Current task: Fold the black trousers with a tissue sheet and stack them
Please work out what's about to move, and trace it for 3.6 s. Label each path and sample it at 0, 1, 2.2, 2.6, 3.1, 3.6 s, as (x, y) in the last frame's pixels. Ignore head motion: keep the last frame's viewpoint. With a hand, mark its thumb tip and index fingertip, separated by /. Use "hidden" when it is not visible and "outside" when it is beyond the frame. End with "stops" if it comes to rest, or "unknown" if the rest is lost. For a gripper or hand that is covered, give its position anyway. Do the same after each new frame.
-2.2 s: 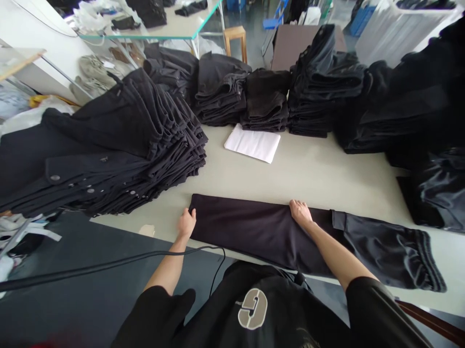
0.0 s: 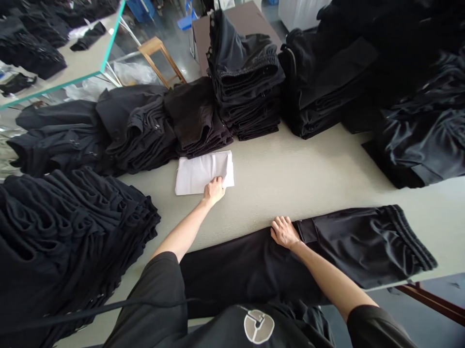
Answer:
black trousers: (283, 261) (287, 263) (293, 261) (294, 262) (294, 262) (297, 287)
white tissue sheet: hidden hidden hidden (213, 193) (192, 192) (150, 231)
stack of white tissue paper: (205, 172) (205, 183) hidden (212, 200) stops
right hand: (272, 228)/(274, 228) (272, 228)/(273, 228) (272, 228)/(274, 228) (273, 228)/(274, 228) (273, 228)/(274, 228) (245, 233)/(241, 225)

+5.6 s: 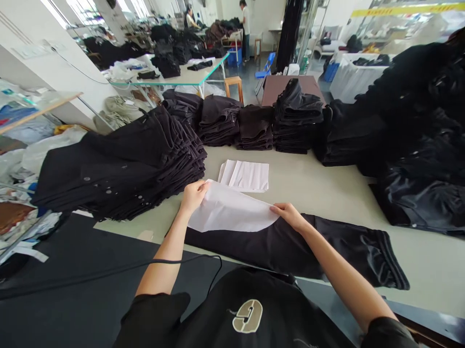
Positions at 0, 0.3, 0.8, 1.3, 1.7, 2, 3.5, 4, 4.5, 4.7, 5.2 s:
black trousers: (291, 246) (291, 246) (291, 246) (291, 246) (291, 246) (291, 246) (282, 241) (283, 236) (303, 244) (306, 245) (307, 245)
white tissue sheet: (232, 210) (249, 222) (261, 264) (251, 238) (251, 232) (250, 230) (251, 232) (251, 232) hidden hidden hidden
right hand: (270, 207)/(275, 216) (282, 204)/(282, 215) (290, 234)/(294, 247) (277, 219)/(278, 224) (277, 214)/(279, 216) (258, 224)/(255, 220) (281, 224)/(279, 225) (270, 227)/(269, 224) unknown

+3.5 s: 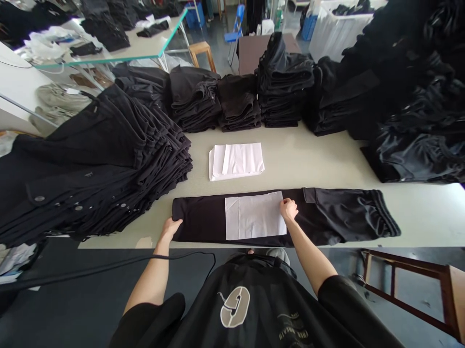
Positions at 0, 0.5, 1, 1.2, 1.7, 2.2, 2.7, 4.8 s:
black trousers: (288, 218) (292, 216) (313, 220) (313, 219) (315, 219) (312, 219) (309, 217) (263, 220)
left hand: (182, 219)/(181, 217) (192, 207)/(194, 203) (264, 228)/(268, 214) (250, 225)/(254, 217) (248, 217)/(253, 210) (251, 211)/(254, 200) (257, 215)/(259, 204) (219, 218)/(221, 219)
right hand: (283, 202)/(280, 203) (274, 208)/(272, 205) unknown

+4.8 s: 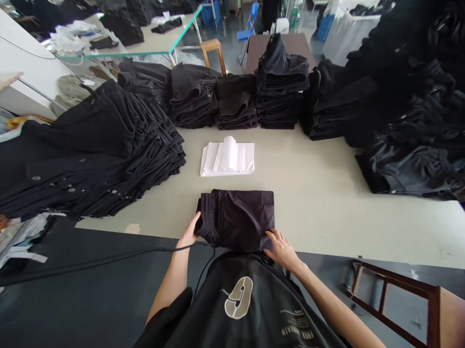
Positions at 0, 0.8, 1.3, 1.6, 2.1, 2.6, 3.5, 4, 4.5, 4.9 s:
black trousers: (237, 218) (247, 210) (252, 210) (251, 211) (255, 213) (256, 211) (253, 213) (248, 216) (252, 218) (283, 215)
left hand: (202, 213)/(206, 214) (223, 211)/(220, 208) (224, 215)/(223, 215) (224, 215)/(223, 215) (226, 218)/(228, 212) (228, 208)/(228, 199) (236, 207)/(238, 196) (225, 204)/(218, 200) (233, 205)/(230, 204) (264, 203)/(263, 201)
right hand: (268, 249)/(266, 233) (283, 234)/(281, 219) (298, 235)/(296, 225) (278, 239)/(277, 227) (298, 237)/(295, 231) (297, 241)/(296, 237) (270, 209)/(273, 199) (283, 221)/(288, 216) (291, 220)/(289, 219) (328, 214)/(325, 215)

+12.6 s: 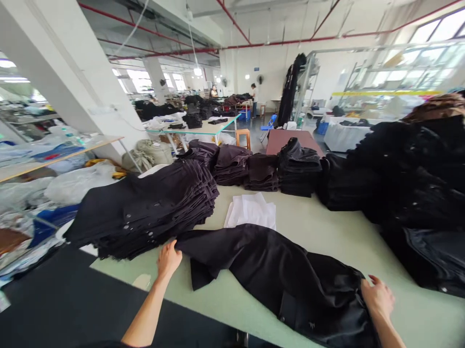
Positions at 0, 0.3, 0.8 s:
black trousers: (276, 271) (264, 263) (264, 263)
left hand: (176, 250)/(176, 241) (196, 294)/(203, 287) outside
right hand: (363, 279)/(363, 277) (290, 254)/(288, 252) (68, 319)/(65, 328)

